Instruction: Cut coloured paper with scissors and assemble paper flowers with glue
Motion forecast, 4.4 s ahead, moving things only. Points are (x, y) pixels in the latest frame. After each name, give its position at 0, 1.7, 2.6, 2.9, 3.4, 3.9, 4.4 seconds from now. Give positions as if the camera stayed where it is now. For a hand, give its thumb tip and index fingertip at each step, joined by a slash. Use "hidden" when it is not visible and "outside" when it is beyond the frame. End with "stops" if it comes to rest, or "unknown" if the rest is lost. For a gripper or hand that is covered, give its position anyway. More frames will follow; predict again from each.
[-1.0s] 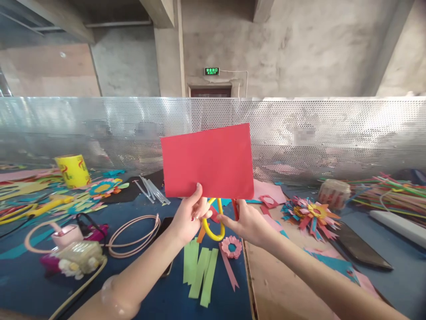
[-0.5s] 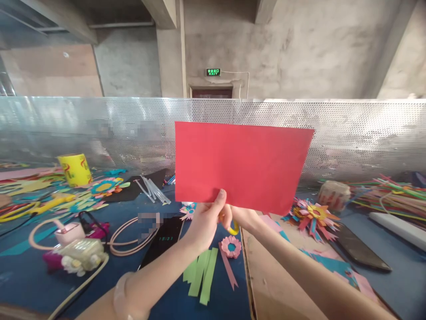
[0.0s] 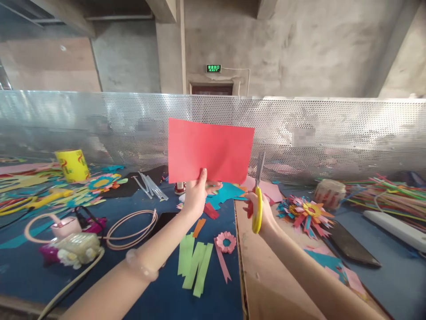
large red paper sheet: (210, 152) (223, 187) (220, 185) (205, 187) (217, 210) (219, 211) (234, 167)
scissors with yellow and red handles: (258, 193) (269, 198) (257, 193) (256, 196) (226, 232) (221, 233) (284, 190)
right hand: (247, 197)/(247, 198) (249, 191)/(248, 191) (243, 194)/(244, 196) (252, 199)/(256, 190) (233, 219)/(230, 210) (233, 223)/(227, 215) (275, 187)/(280, 186)

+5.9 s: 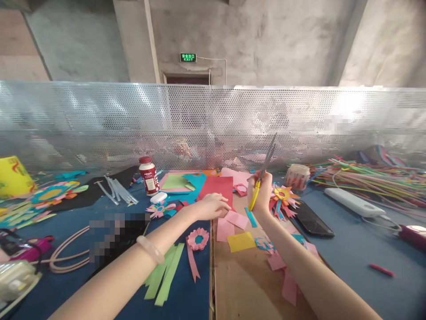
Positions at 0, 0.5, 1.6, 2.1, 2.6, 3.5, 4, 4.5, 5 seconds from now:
large red paper sheet: (217, 188) (217, 188) (217, 188) (218, 191) (214, 192) (202, 193) (187, 186) (185, 186) (179, 199)
scissors with yellow and red handles: (260, 176) (259, 177) (259, 179) (257, 180) (256, 179) (241, 188) (234, 203) (229, 217) (215, 229)
small pink paper rectangle: (237, 220) hidden (231, 222) stops
right hand: (254, 177)/(257, 174) (253, 178)/(255, 175) (252, 180)/(255, 178) (251, 181)/(253, 179) (248, 182)/(250, 180) (228, 180)/(226, 187) (232, 203)/(242, 207) (225, 201)/(230, 196) (205, 198)/(200, 189)

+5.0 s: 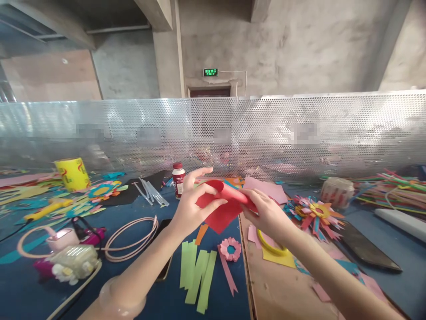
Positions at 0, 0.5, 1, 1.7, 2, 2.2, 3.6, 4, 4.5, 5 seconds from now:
large red paper sheet: (223, 204) (208, 227) (213, 252) (217, 262) (217, 256) (218, 257) (228, 250) (232, 243) (256, 187) (265, 195)
left hand: (222, 199)/(216, 199) (204, 182)/(194, 180) (219, 204)/(216, 200) (223, 217)/(224, 209) (221, 208)/(221, 203) (221, 211)/(222, 202) (216, 205)/(217, 192) (218, 203)/(220, 191) (215, 225)/(214, 219) (214, 225)/(220, 218)
right hand: (243, 205)/(237, 196) (232, 204)/(231, 203) (232, 221)/(232, 218) (228, 231)/(235, 228) (229, 232)/(232, 219) (230, 232)/(235, 222) (235, 208)/(225, 195) (240, 205)/(231, 196) (272, 174)/(272, 169) (274, 181)/(275, 178)

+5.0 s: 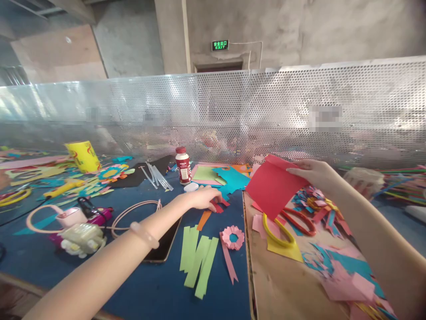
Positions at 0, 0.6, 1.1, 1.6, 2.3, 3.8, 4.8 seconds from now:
large red paper sheet: (274, 185) (279, 176) (269, 186) stops
scissors with yellow and red handles: (279, 220) (279, 220) (279, 220) (277, 214) hidden (260, 233) (261, 233)
small red paper strip: (218, 205) (223, 199) (218, 202) (220, 202) (214, 190) (223, 198) (224, 198)
left hand: (216, 212)/(223, 205) (222, 202)/(219, 200) (223, 200)/(222, 198) (228, 204)/(225, 206) (223, 193)/(225, 194) (232, 197)/(231, 198) (232, 198)/(233, 200)

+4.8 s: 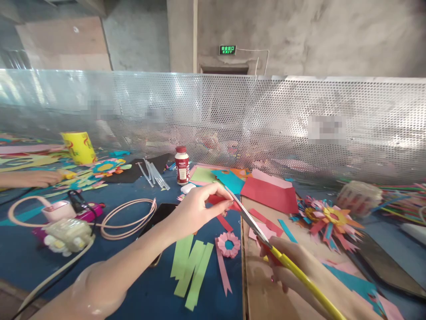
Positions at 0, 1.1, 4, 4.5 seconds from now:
left hand: (233, 203)/(234, 205) (233, 205)/(232, 202) (223, 205)/(229, 211) (223, 205)/(230, 212)

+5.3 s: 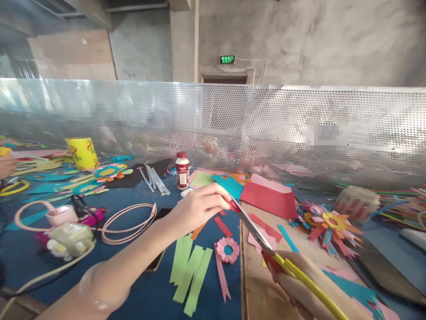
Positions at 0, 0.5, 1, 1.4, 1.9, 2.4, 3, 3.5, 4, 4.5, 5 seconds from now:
scissors with yellow and red handles: (273, 254) (275, 254) (289, 235) (294, 229) (291, 232) (281, 238) (278, 247) (276, 254) (276, 260) stops
small red paper strip: (230, 204) (230, 203) (218, 204) (214, 226) (212, 230) stops
small red paper strip: hidden hidden hidden (221, 209) (220, 209) (225, 203) (230, 193) (228, 199) (230, 205) stops
left hand: (225, 204)/(231, 212) (226, 204)/(231, 211) (213, 202)/(214, 204) (212, 228)/(217, 226) (224, 225)/(216, 218) (223, 202)/(217, 203) (226, 193)/(219, 202) (224, 197)/(221, 205) (229, 202)/(226, 210) stops
right hand: (279, 281)/(286, 288) (275, 275)/(284, 283) (281, 252)/(289, 257) (284, 242)/(292, 247) (281, 245)/(287, 249) (269, 242)/(274, 256) (263, 252)/(267, 261) (268, 258)/(262, 249) (264, 261)/(279, 285) (265, 264)/(280, 284) (266, 266)/(277, 287)

